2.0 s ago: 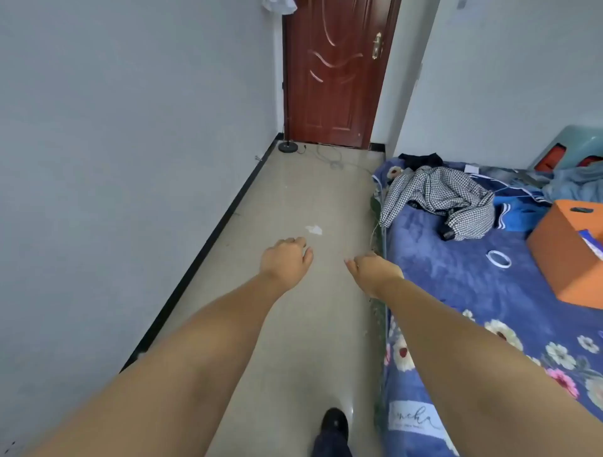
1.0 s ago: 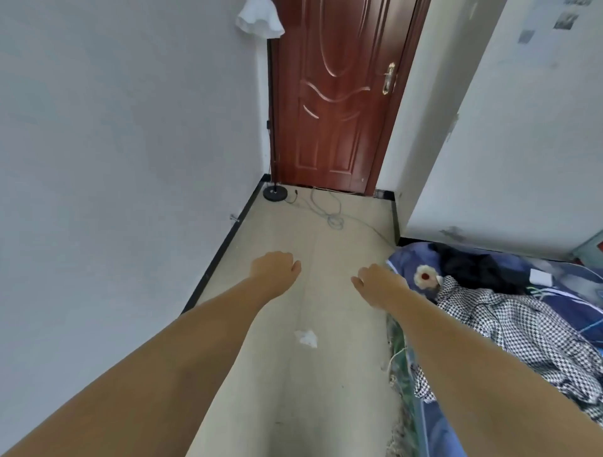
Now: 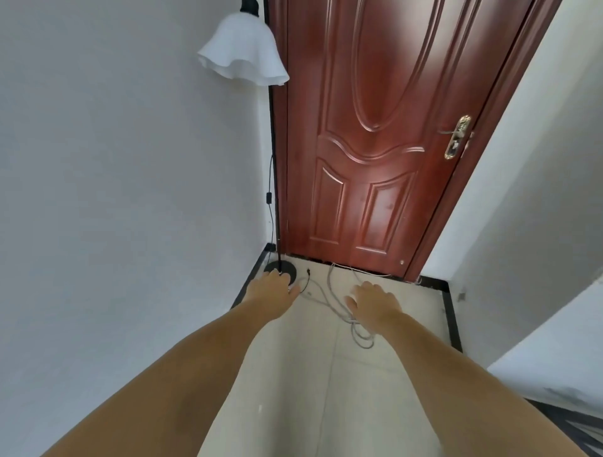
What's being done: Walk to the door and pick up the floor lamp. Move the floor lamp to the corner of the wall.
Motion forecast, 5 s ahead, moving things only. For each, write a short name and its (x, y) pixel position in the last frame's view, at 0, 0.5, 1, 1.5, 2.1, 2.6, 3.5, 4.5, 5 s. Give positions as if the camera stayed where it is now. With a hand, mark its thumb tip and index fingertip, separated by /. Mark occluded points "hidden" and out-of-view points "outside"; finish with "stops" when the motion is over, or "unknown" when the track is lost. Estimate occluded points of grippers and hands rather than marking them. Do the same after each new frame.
black floor lamp with white shade: (274, 155) (274, 155) (274, 155) (274, 155) (274, 155) (245, 211) (215, 220) hidden hidden
left hand: (295, 285)/(286, 285) (312, 205)/(305, 211) (293, 196)/(287, 203) (276, 209)/(273, 208) (262, 189)/(266, 182) (279, 182)/(279, 182) (258, 180)/(263, 177) unknown
right hand: (348, 295)/(355, 296) (353, 207)/(357, 213) (316, 197)/(319, 202) (297, 220)/(296, 224) (313, 230)/(315, 236) (272, 211)/(273, 214) (264, 228)/(270, 221) unknown

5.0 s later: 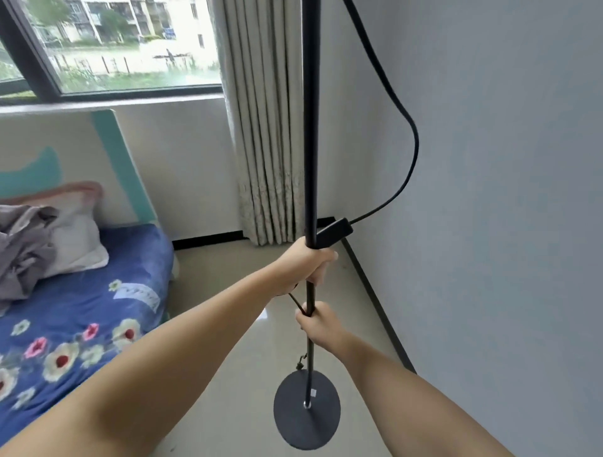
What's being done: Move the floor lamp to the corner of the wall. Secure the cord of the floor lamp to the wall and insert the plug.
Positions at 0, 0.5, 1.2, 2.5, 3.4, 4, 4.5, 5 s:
black floor lamp with white shade: (311, 221) (316, 133) (342, 137) (329, 177) stops
black lamp cord with switch and plug: (296, 302) (307, 174) (327, 158) (336, 187) (357, 191) (358, 198) (367, 199) (366, 201)
left hand: (333, 257)/(317, 259) (327, 158)/(317, 149) (342, 151)/(336, 144) (338, 184)/(339, 189) (355, 188)/(354, 194) stops
right hand: (297, 312)/(308, 321) (309, 200)/(314, 199) (326, 174)/(326, 175) (333, 202)/(331, 206) (361, 193)/(357, 194) (362, 207)/(356, 214) (373, 204)/(371, 210) (372, 206)/(368, 212)

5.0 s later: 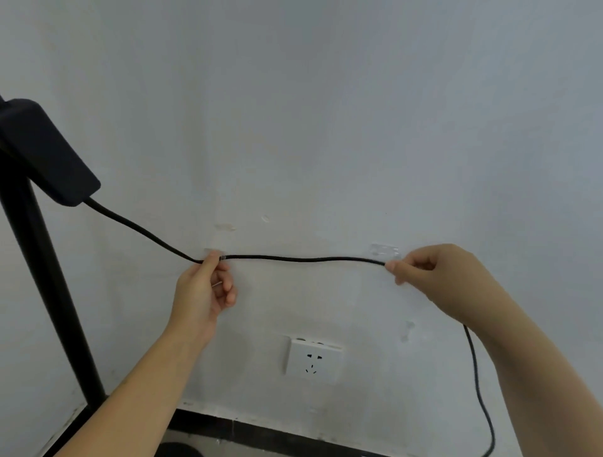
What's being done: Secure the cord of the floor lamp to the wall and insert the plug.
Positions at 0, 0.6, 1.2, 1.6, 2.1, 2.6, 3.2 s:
black lamp cord with switch and plug: (311, 260) (315, 255) (344, 245) (350, 245) (347, 243) (354, 232) (368, 222)
left hand: (219, 249)/(227, 268) (220, 249)/(228, 266) (245, 261)/(250, 280) (394, 306)/(385, 330) (387, 314)/(380, 344) outside (294, 421)/(297, 437)
right hand: (386, 258)/(400, 286) (397, 243)/(405, 266) (407, 329)/(393, 348) (405, 327)/(402, 353) (391, 352)/(377, 368) (343, 411)/(340, 427) (339, 408)/(337, 416)

